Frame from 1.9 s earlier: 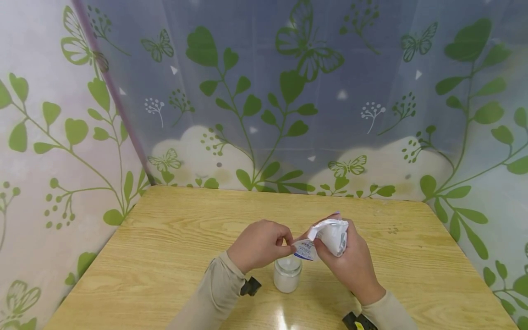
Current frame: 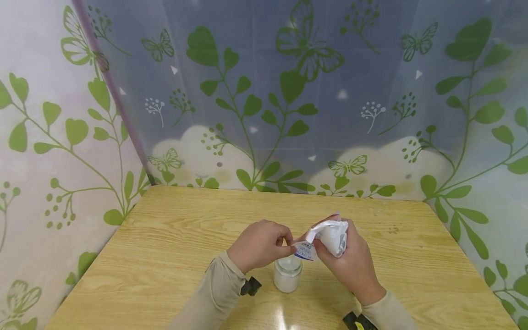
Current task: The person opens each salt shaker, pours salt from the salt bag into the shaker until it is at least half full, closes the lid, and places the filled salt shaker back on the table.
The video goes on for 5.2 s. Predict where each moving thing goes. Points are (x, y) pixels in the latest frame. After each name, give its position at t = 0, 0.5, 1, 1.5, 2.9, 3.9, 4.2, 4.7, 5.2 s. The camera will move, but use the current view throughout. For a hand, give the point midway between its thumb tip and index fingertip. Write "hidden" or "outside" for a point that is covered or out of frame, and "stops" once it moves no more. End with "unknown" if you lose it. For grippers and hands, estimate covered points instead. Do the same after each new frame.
white salt bag: (322, 238) (322, 238) (324, 236) (325, 235) (338, 234) (340, 232) (337, 239) (344, 234) (358, 228)
left hand: (292, 245) (292, 245) (292, 244) (294, 242) (309, 230) (316, 219) (317, 219) (312, 213) (297, 217)
right hand: (321, 230) (321, 230) (322, 228) (321, 222) (335, 219) unknown

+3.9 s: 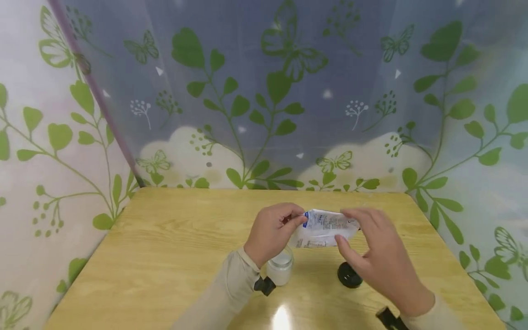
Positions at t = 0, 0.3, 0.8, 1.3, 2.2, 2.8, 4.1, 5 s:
white salt bag: (326, 228) (324, 234) (331, 229) (344, 223) (346, 237) (346, 238) stops
black shaker lid: (350, 274) (350, 274) (350, 274) (350, 274) (350, 274) (350, 274) (289, 241) (282, 252)
left hand: (304, 216) (305, 216) (301, 210) (287, 214) (275, 224) (274, 226) (282, 255) (284, 256)

